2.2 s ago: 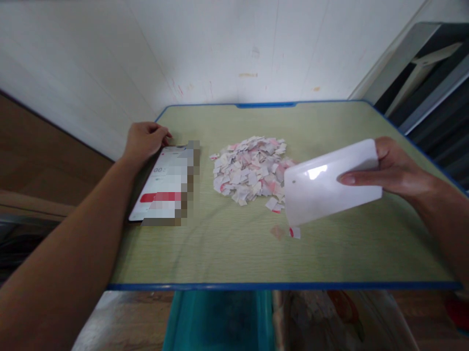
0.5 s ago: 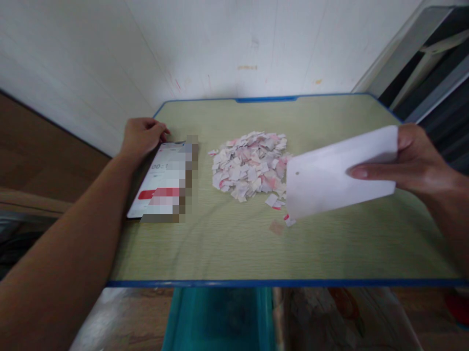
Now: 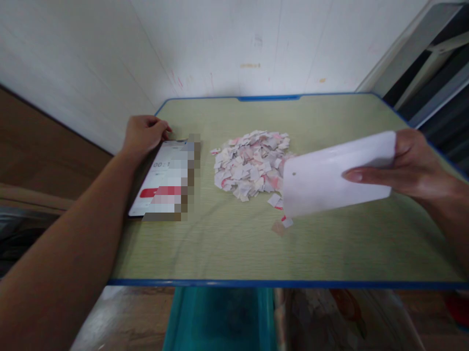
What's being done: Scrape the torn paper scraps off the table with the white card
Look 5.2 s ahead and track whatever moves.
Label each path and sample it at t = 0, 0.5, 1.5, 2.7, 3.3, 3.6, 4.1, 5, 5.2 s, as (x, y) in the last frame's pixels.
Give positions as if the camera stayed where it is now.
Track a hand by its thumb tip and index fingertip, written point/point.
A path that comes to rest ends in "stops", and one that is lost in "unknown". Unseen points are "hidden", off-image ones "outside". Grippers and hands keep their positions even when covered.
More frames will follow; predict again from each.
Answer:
white plastic card: (339, 175) (355, 204) (319, 186) (330, 189) (322, 206) (300, 207) (308, 203) (286, 225) (305, 206)
white paper scrap with red stripe: (287, 221) (324, 268) hidden hidden hidden hidden hidden hidden hidden
tan paper scrap: (278, 227) (278, 227) (279, 232) (259, 253) (259, 253) (257, 255) (258, 254) (246, 279) (246, 280)
right hand: (344, 184)/(347, 177) (364, 206)/(363, 194) (326, 185)/(325, 174) (331, 184)/(329, 180) (327, 200)/(322, 194) (314, 211)/(306, 199) (319, 206)/(314, 196) (299, 235)/(296, 224) (309, 212)/(308, 204)

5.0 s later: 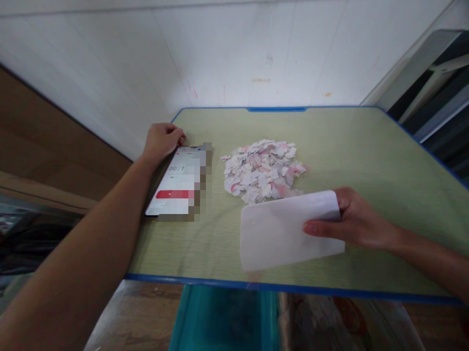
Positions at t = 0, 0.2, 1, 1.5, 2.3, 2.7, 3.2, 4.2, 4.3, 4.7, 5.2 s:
white plastic card: (292, 230) (311, 212) (299, 234) (307, 231) (302, 235) (340, 155) (342, 182) (340, 199) (329, 205) (328, 204) (305, 223)
tan paper scrap: (253, 280) (254, 281) (246, 290) hidden hidden hidden hidden hidden hidden hidden hidden
right hand: (304, 240)/(302, 229) (314, 219)/(313, 211) (309, 249)/(313, 237) (319, 245)/(314, 228) (318, 243)/(309, 224) (343, 152)/(349, 149) (344, 178)/(351, 178) (342, 196)/(343, 195) (337, 205)/(336, 200) (334, 208)/(331, 198) (319, 236)/(313, 222)

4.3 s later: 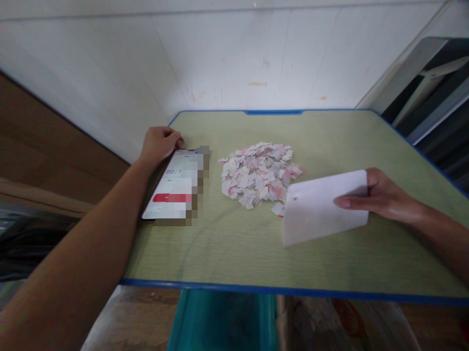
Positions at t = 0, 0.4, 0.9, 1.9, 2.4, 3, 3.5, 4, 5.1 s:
white plastic card: (325, 207) (324, 205) (301, 225) (310, 213) (343, 173) (332, 181) (348, 191) (321, 209) (327, 205)
right hand: (333, 206)/(331, 202) (330, 210)/(327, 200) (315, 238)/(310, 224) (324, 218)/(319, 204) (345, 167)/(350, 167) (336, 180)/(335, 178) (348, 182)/(347, 181) (327, 214)/(323, 205) (333, 203)/(328, 195)

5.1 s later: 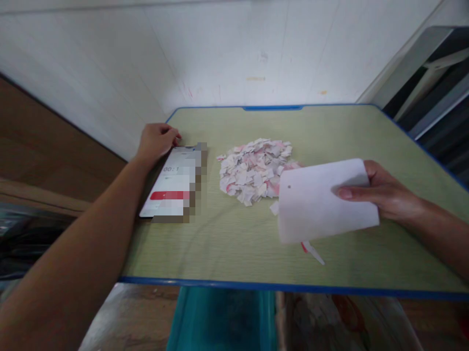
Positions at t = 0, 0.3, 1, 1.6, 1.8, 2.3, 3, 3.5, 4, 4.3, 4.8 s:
white plastic card: (327, 201) (349, 205) (348, 209) (362, 236) (343, 187) (329, 176) (343, 188) (351, 214) (356, 227) (346, 213) (354, 228)
white paper scrap with red edge: (305, 247) (305, 247) (326, 270) hidden hidden hidden hidden hidden hidden hidden hidden
narrow white paper strip: (316, 254) (316, 255) (336, 279) hidden hidden hidden hidden hidden hidden hidden hidden
rectangular white paper scrap: (275, 208) (275, 208) (275, 208) (275, 208) (275, 208) (275, 208) (275, 208) (275, 208) (275, 208) (318, 266) (337, 304)
small off-white paper scrap: hidden hidden hidden hidden hidden (287, 225) (287, 225) (332, 274) hidden hidden hidden
right hand: (333, 199)/(328, 191) (354, 195)/(352, 191) (356, 201)/(353, 200) (365, 216)/(361, 211) (346, 183)/(343, 178) (337, 178)/(337, 177) (347, 185)/(343, 178) (358, 207)/(355, 200) (362, 212)/(355, 205) (349, 204)/(343, 197) (363, 217)/(358, 210)

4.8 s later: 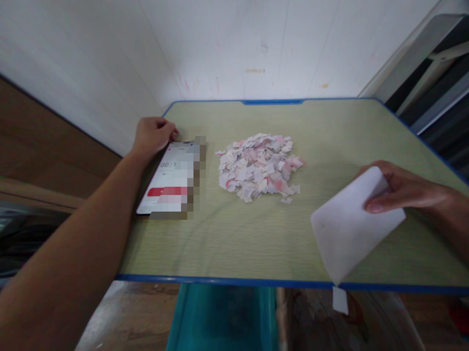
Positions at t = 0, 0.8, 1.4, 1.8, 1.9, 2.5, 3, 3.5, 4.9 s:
white plastic card: (355, 223) (342, 188) (347, 209) (341, 210) (347, 222) (351, 224) (336, 186) (300, 214) (348, 166)
jagged white paper scrap: (287, 200) (299, 235) (299, 248) (307, 265) (309, 267) (326, 289) hidden hidden hidden
right hand: (365, 213)/(360, 205) (347, 187)/(345, 181) (353, 204)/(350, 197) (353, 208)/(347, 201) (358, 214)/(354, 208) (365, 218)/(355, 211) (341, 185)/(340, 180) (313, 230)/(305, 211) (351, 164)/(354, 160)

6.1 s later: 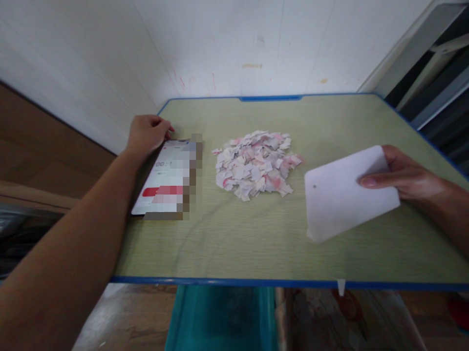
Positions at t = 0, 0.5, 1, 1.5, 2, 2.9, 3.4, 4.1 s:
white plastic card: (351, 192) (351, 198) (345, 182) (340, 167) (341, 172) (343, 174) (347, 199) (355, 205)
small white paper scrap: (310, 235) (321, 251) hidden hidden hidden hidden hidden hidden
long off-white paper scrap: hidden hidden hidden hidden hidden (307, 253) (314, 265) hidden

